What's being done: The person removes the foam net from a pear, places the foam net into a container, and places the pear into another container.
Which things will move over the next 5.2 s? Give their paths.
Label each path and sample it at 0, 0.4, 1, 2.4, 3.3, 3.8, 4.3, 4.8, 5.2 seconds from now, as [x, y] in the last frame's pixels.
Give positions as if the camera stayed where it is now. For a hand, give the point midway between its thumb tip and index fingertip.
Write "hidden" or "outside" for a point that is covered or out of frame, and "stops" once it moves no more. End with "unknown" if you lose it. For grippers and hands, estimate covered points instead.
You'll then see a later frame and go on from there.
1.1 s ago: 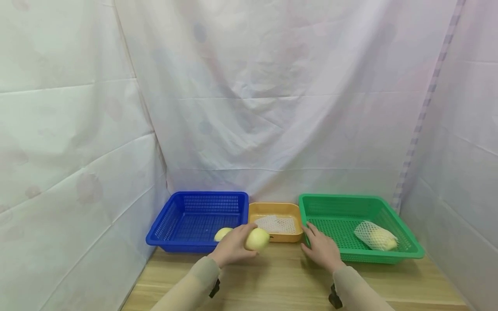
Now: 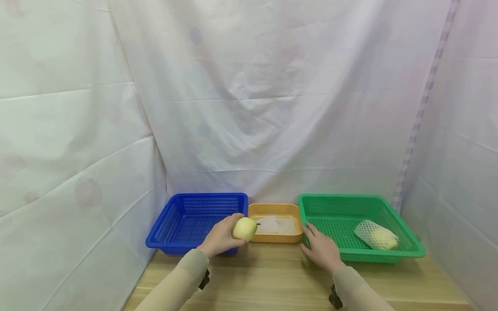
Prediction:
yellow pear: [245, 229] [243, 223] [234, 216] [213, 216] [209, 226] [209, 229] [209, 232] stops
left hand: [245, 231] [243, 225] [234, 217] [212, 218] [206, 226] [206, 230] [206, 232] stops

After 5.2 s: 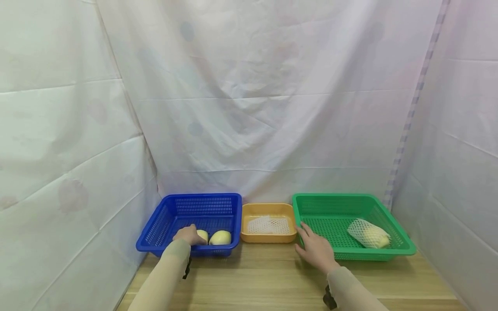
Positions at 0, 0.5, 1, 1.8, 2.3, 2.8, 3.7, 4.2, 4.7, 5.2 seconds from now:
yellow pear: [202, 236] [200, 236] [199, 235] [197, 235] [197, 235] [192, 239] stops
left hand: [198, 237] [197, 237] [196, 236] [194, 236] [193, 234] [200, 227] [235, 240] stops

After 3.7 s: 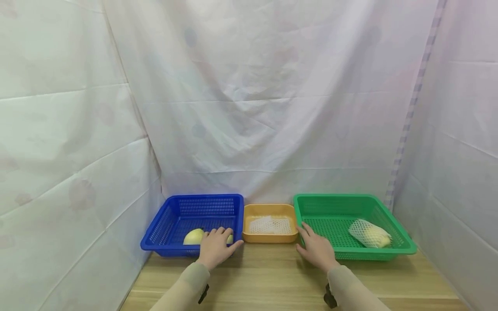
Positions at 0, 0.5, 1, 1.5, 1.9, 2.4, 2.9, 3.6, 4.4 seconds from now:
right hand: [297, 238] [297, 238] [297, 238] [297, 237] [297, 238] [295, 234] [315, 227] [355, 222] [375, 235]

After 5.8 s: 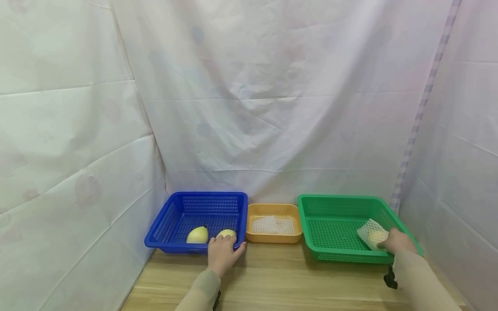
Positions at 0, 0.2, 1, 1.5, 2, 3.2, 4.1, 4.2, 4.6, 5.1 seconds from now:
yellow pear: [378, 238] [377, 239] [375, 239] hidden hidden [368, 232] [358, 222] [358, 221] [355, 219] [350, 216]
white foam net: [370, 232] [369, 233] [368, 235] hidden hidden [360, 228] [351, 219] [350, 218] [346, 216] [342, 213]

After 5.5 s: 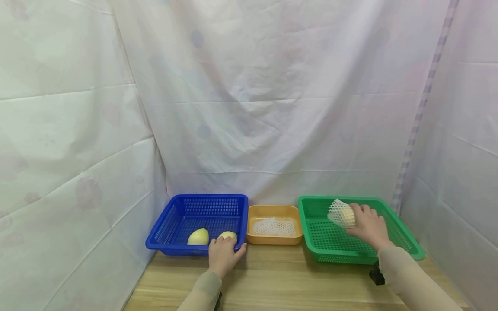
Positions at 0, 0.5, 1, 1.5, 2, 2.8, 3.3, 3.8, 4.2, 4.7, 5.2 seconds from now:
yellow pear: [347, 216] [342, 215] [336, 215] [331, 217] [325, 219] [316, 223] [312, 226] [301, 233] [292, 238] [286, 251] [280, 260]
white foam net: [339, 213] [334, 212] [328, 212] [322, 214] [317, 215] [308, 218] [304, 222] [294, 228] [284, 235] [278, 248] [272, 258]
right hand: [351, 219] [346, 218] [340, 218] [333, 219] [327, 222] [318, 225] [313, 228] [303, 234] [295, 240] [287, 252] [282, 263]

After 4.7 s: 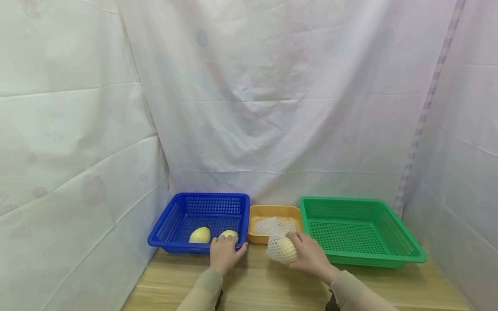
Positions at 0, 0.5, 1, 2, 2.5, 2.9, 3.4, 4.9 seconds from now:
yellow pear: [286, 251] [281, 259] [278, 267] [281, 267] stops
white foam net: [279, 248] [273, 257] [271, 265] [273, 266] [274, 265] [273, 266] [275, 266] [287, 267]
left hand: [241, 249] [241, 249] [241, 249] [243, 245] [254, 249] [260, 264] [268, 262] [286, 271]
right hand: [288, 252] [283, 263] [281, 271] [284, 270] stops

